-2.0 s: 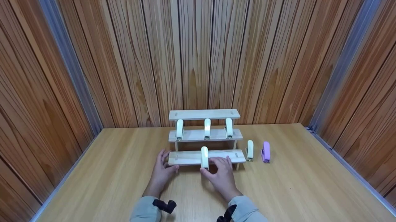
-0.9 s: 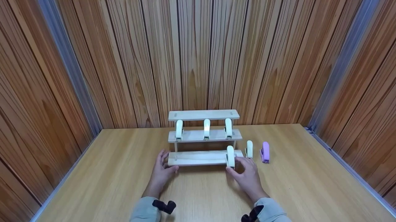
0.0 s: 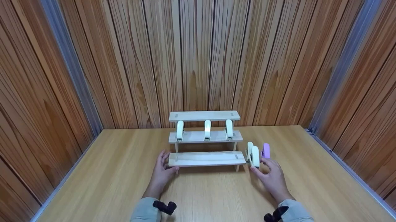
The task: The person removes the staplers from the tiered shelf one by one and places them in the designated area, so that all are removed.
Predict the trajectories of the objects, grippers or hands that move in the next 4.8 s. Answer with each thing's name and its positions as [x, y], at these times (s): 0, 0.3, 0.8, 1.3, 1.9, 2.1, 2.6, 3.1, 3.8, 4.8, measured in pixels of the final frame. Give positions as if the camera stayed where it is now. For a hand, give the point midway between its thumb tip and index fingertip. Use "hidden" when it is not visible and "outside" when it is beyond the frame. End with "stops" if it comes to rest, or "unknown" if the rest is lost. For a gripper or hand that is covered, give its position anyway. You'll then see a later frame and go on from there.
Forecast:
cream mini stapler: [255, 157] [261, 157] [272, 159] [281, 162] [285, 163] [286, 163] [287, 162] [288, 160] [284, 156] [284, 155]
right hand: [257, 163] [264, 163] [274, 165] [283, 167] [288, 169] [289, 168] [290, 167] [290, 165] [287, 162] [289, 160]

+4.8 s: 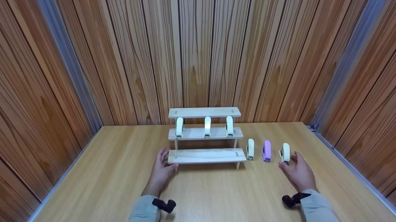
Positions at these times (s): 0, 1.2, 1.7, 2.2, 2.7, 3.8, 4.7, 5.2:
right hand: [290, 157] [280, 142] [267, 139] [255, 138] [248, 137] [238, 132] [234, 129] [233, 129]

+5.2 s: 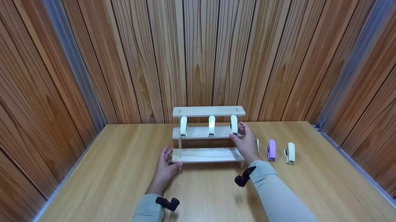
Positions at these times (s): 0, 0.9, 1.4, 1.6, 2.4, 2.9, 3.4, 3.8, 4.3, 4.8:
cream mini stapler: [234, 125] [236, 128] [239, 132] [241, 133] [251, 138] [256, 142] [257, 148] [258, 152] [258, 156] [258, 159]
right hand: [237, 128] [241, 132] [244, 135] [245, 137] [255, 143] [260, 148] [263, 153] [264, 156] [263, 161] [264, 163]

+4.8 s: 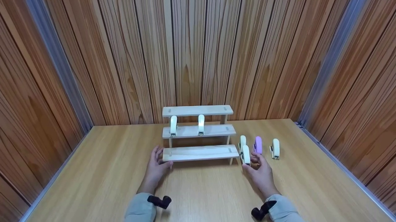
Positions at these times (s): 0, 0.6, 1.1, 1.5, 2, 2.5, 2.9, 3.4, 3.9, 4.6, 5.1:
right hand: [251, 159] [250, 162] [250, 164] [249, 164] [249, 164] [249, 164] [249, 161] [248, 149] [245, 142] [230, 134] [221, 134]

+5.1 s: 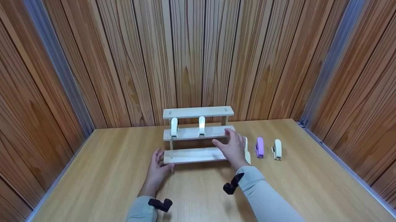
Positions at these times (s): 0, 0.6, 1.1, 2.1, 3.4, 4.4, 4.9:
cream mini stapler: [202, 126] [202, 126] [202, 126] [202, 126] [211, 133] [230, 137] [236, 139]
right hand: [222, 135] [210, 133] [205, 133] [203, 132] [213, 140] [231, 145] [238, 146]

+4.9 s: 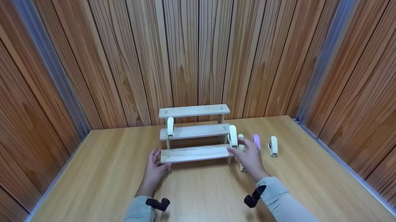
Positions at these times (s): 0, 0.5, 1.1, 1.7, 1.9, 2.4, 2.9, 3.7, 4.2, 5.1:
cream mini stapler: [233, 136] [242, 138] [252, 142] [258, 148] [260, 149] [262, 154] [260, 157] [259, 161] stops
right hand: [234, 144] [243, 146] [254, 149] [260, 155] [261, 157] [263, 159] [263, 163] [262, 168] stops

